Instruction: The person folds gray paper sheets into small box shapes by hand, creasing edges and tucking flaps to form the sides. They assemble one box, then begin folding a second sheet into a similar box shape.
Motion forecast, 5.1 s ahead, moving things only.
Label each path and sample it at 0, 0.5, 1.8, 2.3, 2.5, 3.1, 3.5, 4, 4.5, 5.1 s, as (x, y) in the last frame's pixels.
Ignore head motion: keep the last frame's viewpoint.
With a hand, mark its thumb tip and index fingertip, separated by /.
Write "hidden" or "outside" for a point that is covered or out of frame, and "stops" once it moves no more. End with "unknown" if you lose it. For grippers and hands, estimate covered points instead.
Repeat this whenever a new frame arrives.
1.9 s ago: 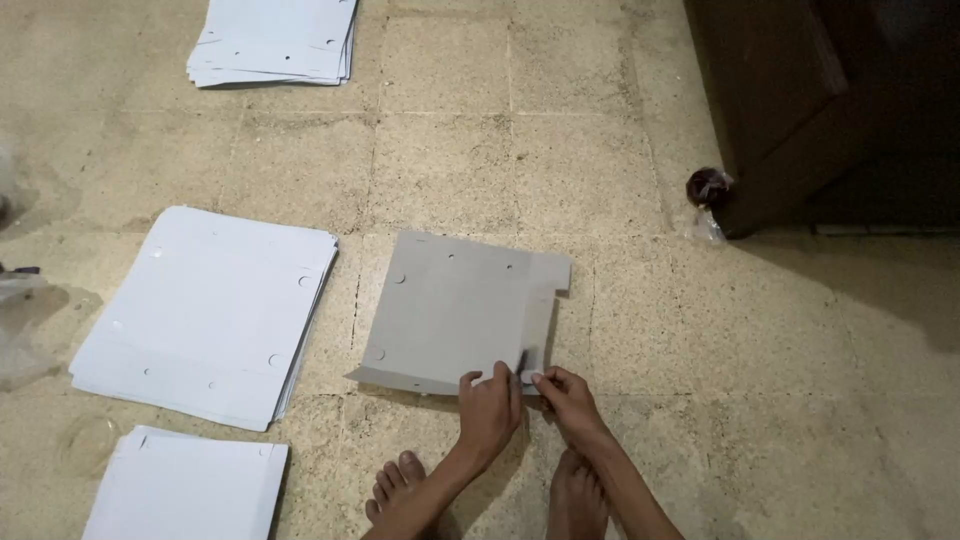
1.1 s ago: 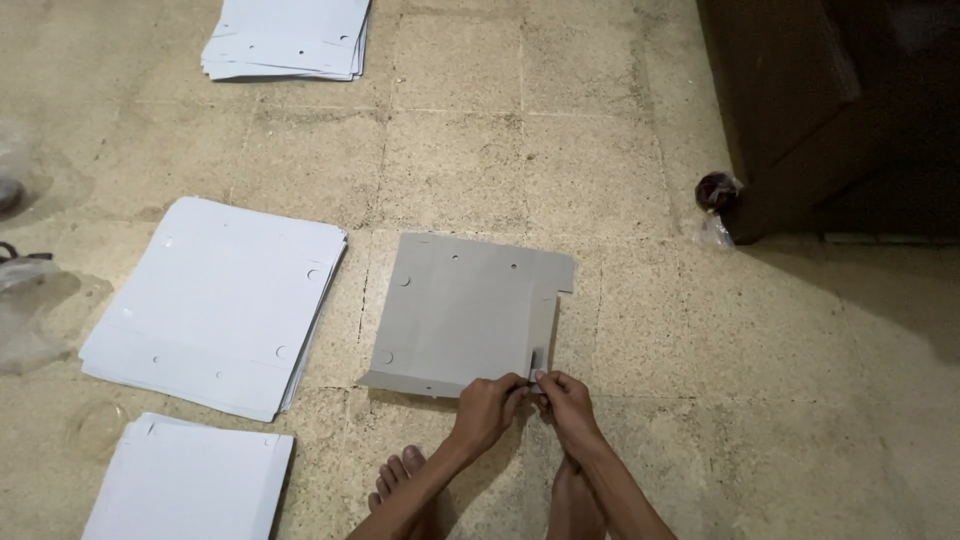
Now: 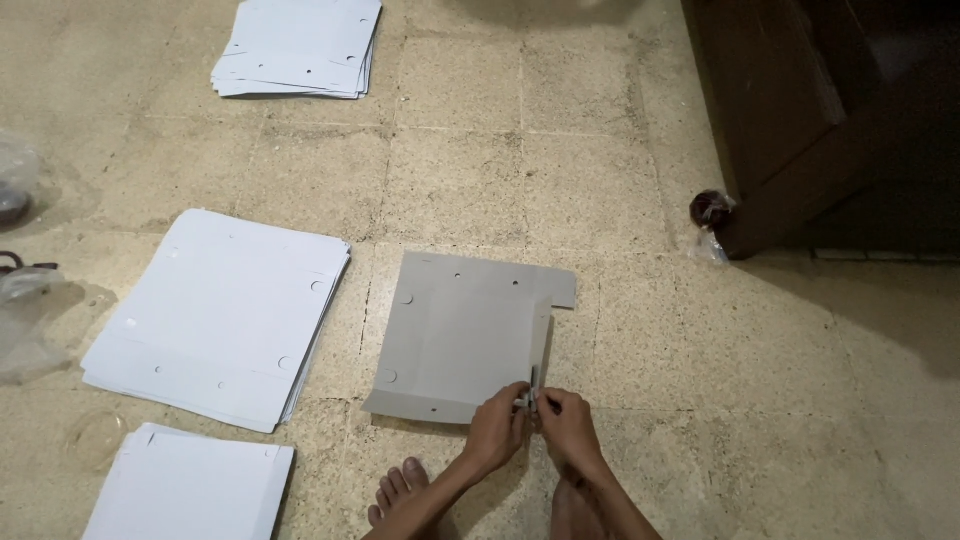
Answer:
gray cardboard box sheet: (465, 339) (460, 347) (457, 346) (457, 346) (457, 346) (457, 346) (458, 345) (459, 350) (454, 355) (448, 368)
left hand: (520, 410)/(529, 385) (520, 390)/(526, 386) unknown

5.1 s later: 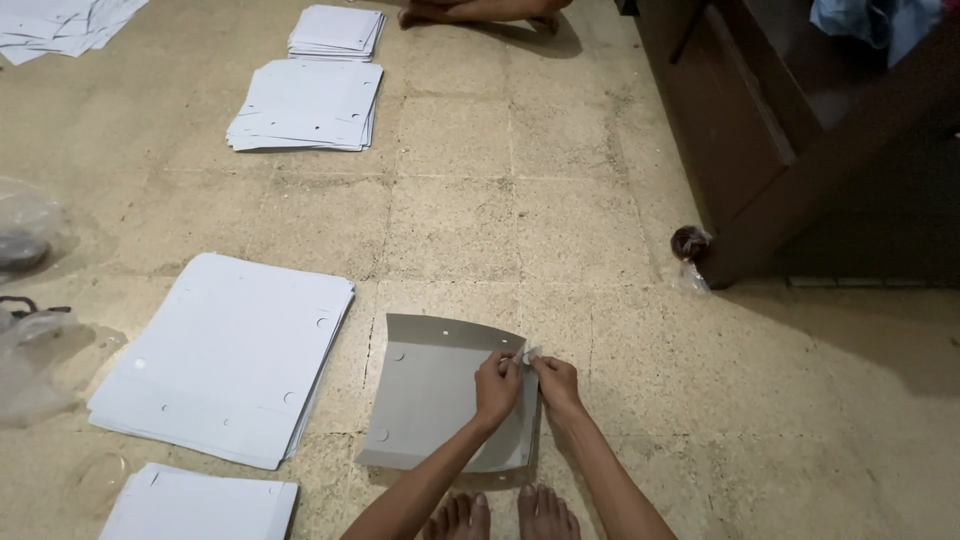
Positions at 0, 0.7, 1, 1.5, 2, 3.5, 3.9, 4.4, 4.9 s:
gray cardboard box sheet: (451, 399) (451, 398) (452, 397) (451, 396) (468, 390) (472, 414) (476, 411) (484, 414) (486, 415)
left hand: (512, 360)/(514, 358) (525, 361)/(528, 356) (530, 358)/(531, 351) (542, 368)/(533, 354) (547, 434)/(546, 431) (403, 354)/(408, 347) (402, 350)/(410, 348) (432, 350)/(432, 357) (443, 349)/(440, 362)
right hand: (531, 359)/(527, 365) (530, 352)/(525, 360) (530, 352)/(529, 358) (532, 353)/(524, 366) (543, 347)/(551, 340) (451, 373)/(442, 335) (429, 390)/(424, 357) (469, 357)/(468, 336) (522, 347)/(515, 357)

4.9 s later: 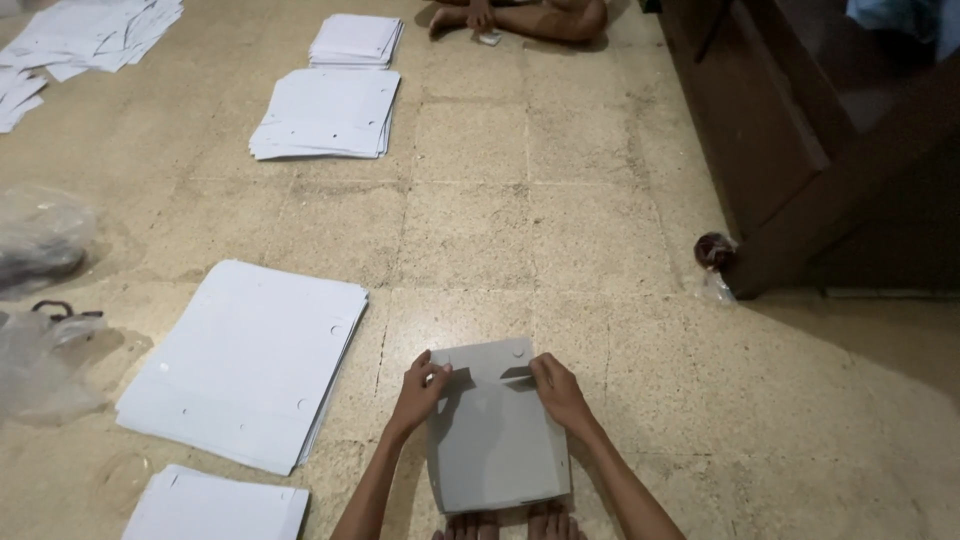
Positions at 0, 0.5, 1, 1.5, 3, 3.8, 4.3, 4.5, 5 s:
gray cardboard box sheet: (498, 429) (496, 429) (502, 426) (494, 419) (478, 404) (505, 397) (500, 398) stops
left hand: (453, 362)/(451, 375) (454, 365)/(433, 356) (486, 347)/(485, 345) (504, 336)/(484, 332) (544, 463)/(545, 451) (549, 475)/(552, 467) (556, 457)/(548, 464) (554, 457)/(546, 467) (548, 455)/(548, 464)
right hand: (535, 361)/(528, 370) (525, 365)/(543, 343) (541, 357)/(541, 357) (552, 371)/(555, 381) (546, 429)/(548, 438) (567, 441)/(567, 447) (564, 437)/(557, 451) (566, 447)/(560, 459) (558, 439)/(557, 462)

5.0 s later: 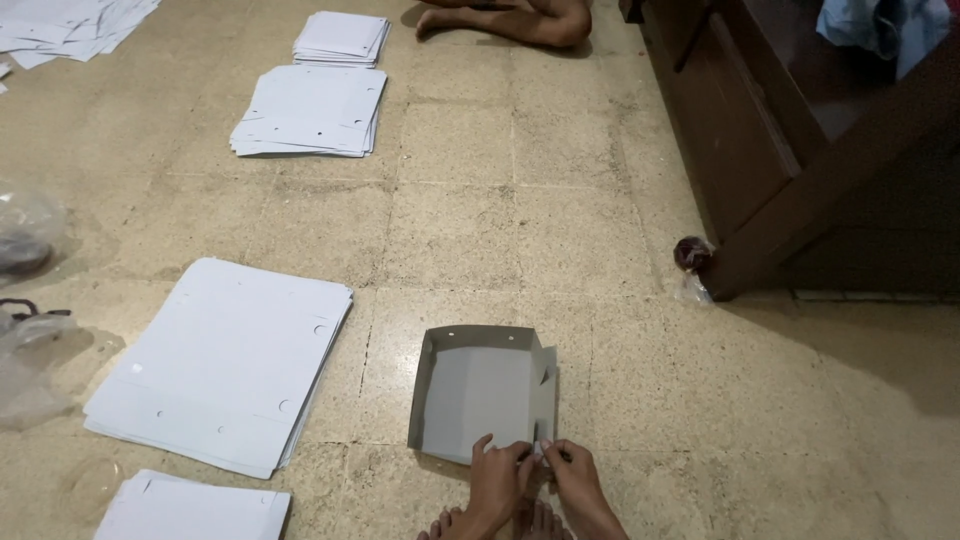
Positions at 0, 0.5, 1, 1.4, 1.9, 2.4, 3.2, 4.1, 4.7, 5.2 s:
left hand: (532, 454)/(533, 463) (532, 455)/(541, 459) (531, 448)/(539, 458) (534, 449)/(541, 447) (535, 449)/(545, 453) (528, 470)/(511, 419) (531, 479)/(519, 435) (540, 354)/(527, 363) (526, 366)/(531, 375) (524, 369)/(527, 370)
right hand: (542, 438)/(541, 460) (542, 441)/(540, 455) (539, 442)/(538, 456) (539, 439)/(534, 453) (540, 438)/(529, 456) (528, 453)/(527, 458) (525, 451)/(521, 453) (524, 457)/(535, 460) (547, 380)/(546, 378) (542, 367)/(536, 385)

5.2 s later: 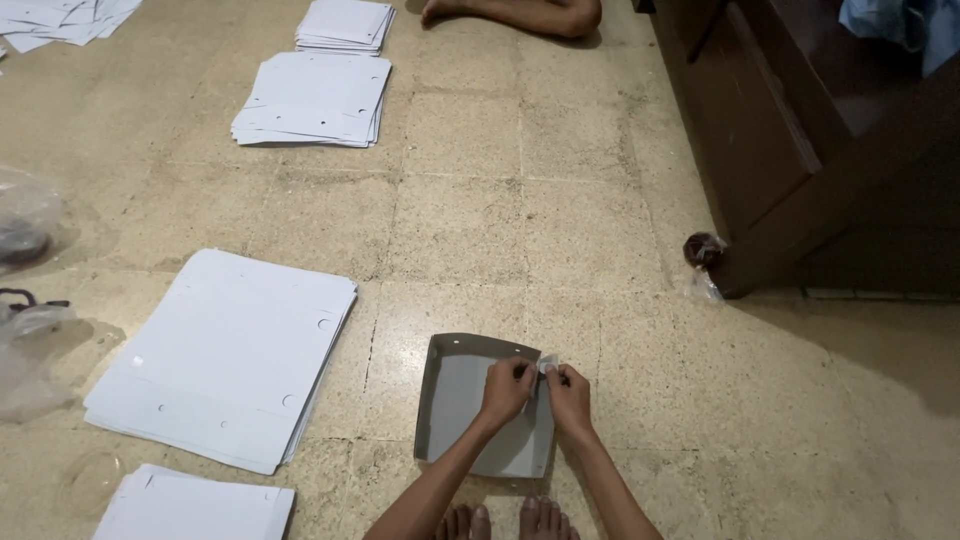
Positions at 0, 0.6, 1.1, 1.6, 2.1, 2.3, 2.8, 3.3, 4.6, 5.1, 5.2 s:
gray cardboard box sheet: (483, 408) (485, 413) (478, 421) (480, 422) (482, 422) (486, 421) (498, 422) (504, 422) (505, 424) (499, 369) (497, 370)
left hand: (531, 366)/(534, 367) (541, 372)/(547, 372) (539, 378)/(547, 376) (544, 378)/(547, 371) (533, 389)/(530, 378) (465, 348)/(468, 341) (446, 355)/(457, 344) (451, 362)/(467, 353) (452, 369)/(466, 359) (426, 351)/(401, 344) (438, 376)/(415, 361)
right hand: (551, 365)/(544, 383) (547, 369)/(541, 382) (546, 377)/(538, 383) (555, 375)/(545, 388) (556, 383)/(557, 373) (544, 381)/(557, 368) (551, 367)/(544, 350) (552, 366)/(538, 355) (554, 372)/(540, 359) (554, 362)/(575, 358) (557, 371)/(569, 371)

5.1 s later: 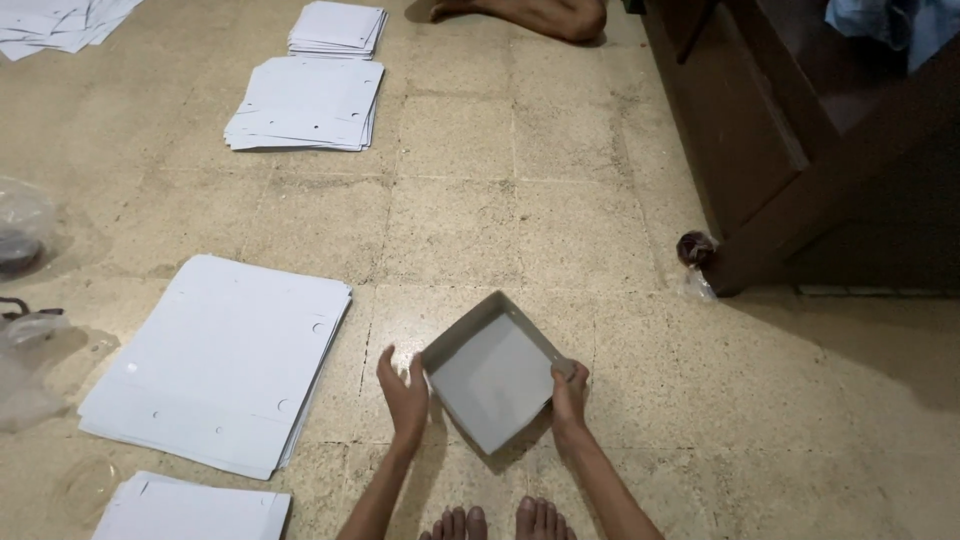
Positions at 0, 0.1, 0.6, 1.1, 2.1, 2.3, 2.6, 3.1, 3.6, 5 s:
gray cardboard box sheet: (494, 372) (492, 373) (482, 374) (485, 374) (486, 374) (487, 373) (487, 373) (480, 365) stops
left hand: (419, 355)/(395, 349) (432, 380)/(409, 365) (444, 432)/(420, 391) (445, 441)/(433, 394) (444, 425)/(430, 395) (444, 427)/(433, 396) (442, 426)/(434, 397) (418, 399)/(390, 382) (479, 512)/(472, 517) (427, 409)/(407, 381)
right hand: (548, 363)/(569, 359) (551, 373)/(563, 372) (531, 421)/(545, 385) (537, 417)/(538, 386) (538, 424)/(540, 390) (537, 423)/(539, 390) (539, 425)/(541, 390) (521, 436)/(527, 408) (532, 434)/(546, 418) (521, 413)/(539, 377)

